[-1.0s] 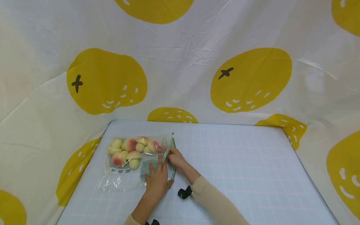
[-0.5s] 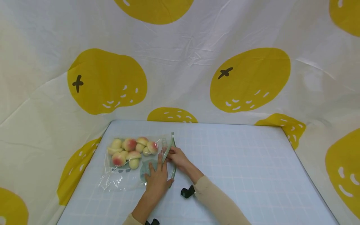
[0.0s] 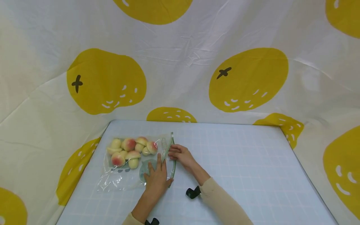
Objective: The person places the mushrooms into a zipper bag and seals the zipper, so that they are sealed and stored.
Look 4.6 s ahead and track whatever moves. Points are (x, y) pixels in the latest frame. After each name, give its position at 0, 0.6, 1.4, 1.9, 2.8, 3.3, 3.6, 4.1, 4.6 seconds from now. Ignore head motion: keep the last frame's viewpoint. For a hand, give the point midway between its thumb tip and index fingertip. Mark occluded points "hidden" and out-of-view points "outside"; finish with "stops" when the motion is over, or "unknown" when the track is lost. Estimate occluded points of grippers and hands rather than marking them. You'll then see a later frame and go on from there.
left hand: (168, 172) (168, 171) (172, 171) (169, 166) (165, 132) (170, 130) (173, 133) stops
right hand: (169, 151) (179, 150) (192, 149) (195, 147) (189, 143) (183, 138) (179, 136) (174, 135) (173, 136)

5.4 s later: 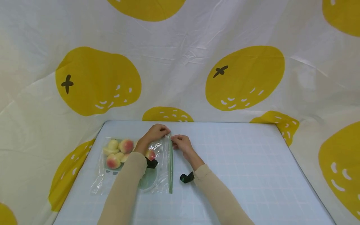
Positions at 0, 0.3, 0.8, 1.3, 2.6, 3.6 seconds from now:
right hand: (170, 139) (170, 142) (170, 146) (171, 152) (172, 173) (173, 189)

